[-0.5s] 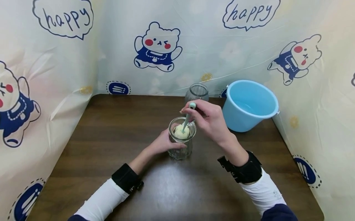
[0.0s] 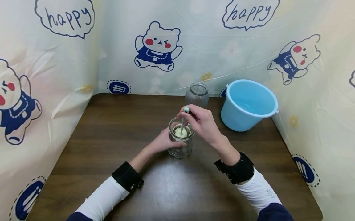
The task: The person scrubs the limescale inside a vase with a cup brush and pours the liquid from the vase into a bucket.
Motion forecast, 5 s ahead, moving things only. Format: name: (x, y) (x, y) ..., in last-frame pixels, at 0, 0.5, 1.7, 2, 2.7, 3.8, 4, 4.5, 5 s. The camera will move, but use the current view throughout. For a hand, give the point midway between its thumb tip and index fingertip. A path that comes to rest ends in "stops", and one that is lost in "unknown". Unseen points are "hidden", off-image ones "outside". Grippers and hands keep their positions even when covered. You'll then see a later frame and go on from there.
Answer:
right hand: (175, 116) (184, 108) (184, 109) (175, 116) (182, 106) (178, 111) (180, 108) (176, 119) (176, 114)

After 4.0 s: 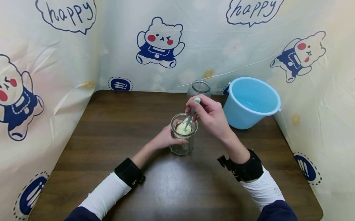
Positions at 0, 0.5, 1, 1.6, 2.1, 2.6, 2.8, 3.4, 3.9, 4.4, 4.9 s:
sponge cup brush with green handle: (188, 121) (188, 128) (187, 124) (187, 127) (187, 122) (184, 124) (184, 126) (185, 123) (182, 128) (186, 123) (182, 127)
right hand: (183, 106) (179, 117) (179, 111) (178, 118) (181, 111) (176, 114) (176, 116) (178, 113) (174, 119) (181, 111) (176, 116)

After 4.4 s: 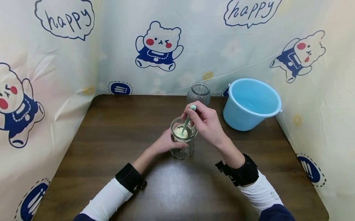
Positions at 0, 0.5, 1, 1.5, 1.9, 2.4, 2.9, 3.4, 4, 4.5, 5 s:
sponge cup brush with green handle: (185, 126) (182, 130) (187, 128) (186, 132) (185, 132) (182, 134) (188, 132) (186, 132) (182, 132) (188, 126) (186, 127)
right hand: (180, 114) (175, 119) (182, 114) (176, 120) (173, 123) (171, 126) (180, 121) (176, 123) (174, 123) (185, 112) (181, 114)

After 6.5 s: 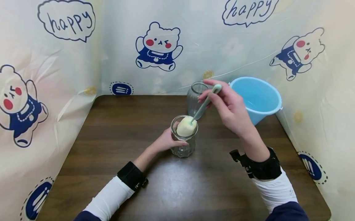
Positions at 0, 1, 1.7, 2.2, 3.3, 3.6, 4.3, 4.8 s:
clear glass vase with flared rim: (184, 138) (183, 137) (183, 137) (184, 139) (182, 141) (183, 141) (189, 142) (191, 140)
sponge cup brush with green handle: (197, 114) (233, 148) (242, 169) (241, 169) (241, 173) stops
left hand: (181, 135) (181, 134) (181, 134) (181, 135) (177, 134) (161, 134) (145, 131) (148, 132)
right hand: (202, 88) (218, 118) (217, 140) (218, 142) (189, 136) (177, 133) (180, 133) (183, 131)

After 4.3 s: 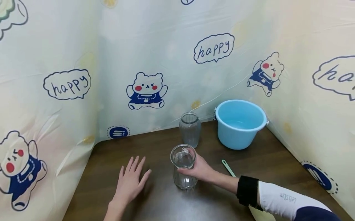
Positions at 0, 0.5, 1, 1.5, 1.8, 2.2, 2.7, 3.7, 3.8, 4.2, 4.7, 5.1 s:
clear glass vase with flared rim: (184, 168) (186, 166) (209, 143) (258, 111) (281, 98) (275, 88) (266, 98) (262, 97) (263, 97) (267, 101) (252, 107) (221, 131)
left hand: (142, 164) (145, 165) (143, 161) (144, 158) (144, 157) (145, 159) (144, 161) unknown
right hand: (175, 160) (177, 158) (202, 133) (252, 92) (276, 80) (269, 79) (249, 100) (241, 106) (242, 105) (251, 99) (244, 97) (214, 122)

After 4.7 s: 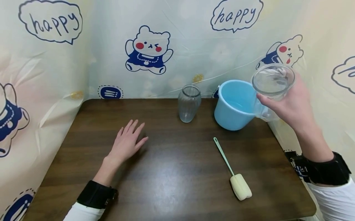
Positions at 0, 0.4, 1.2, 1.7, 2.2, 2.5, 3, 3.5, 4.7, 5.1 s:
clear glass vase with flared rim: (271, 94) (231, 115) (162, 117) (158, 108) (159, 105) stops
left hand: (140, 132) (140, 133) (137, 135) (136, 136) (136, 137) (137, 136) (145, 134) (151, 131) (186, 95) (183, 99)
right hand: (262, 82) (223, 103) (156, 107) (153, 98) (154, 97) (158, 101) (169, 125) (187, 132) (199, 129) (198, 131)

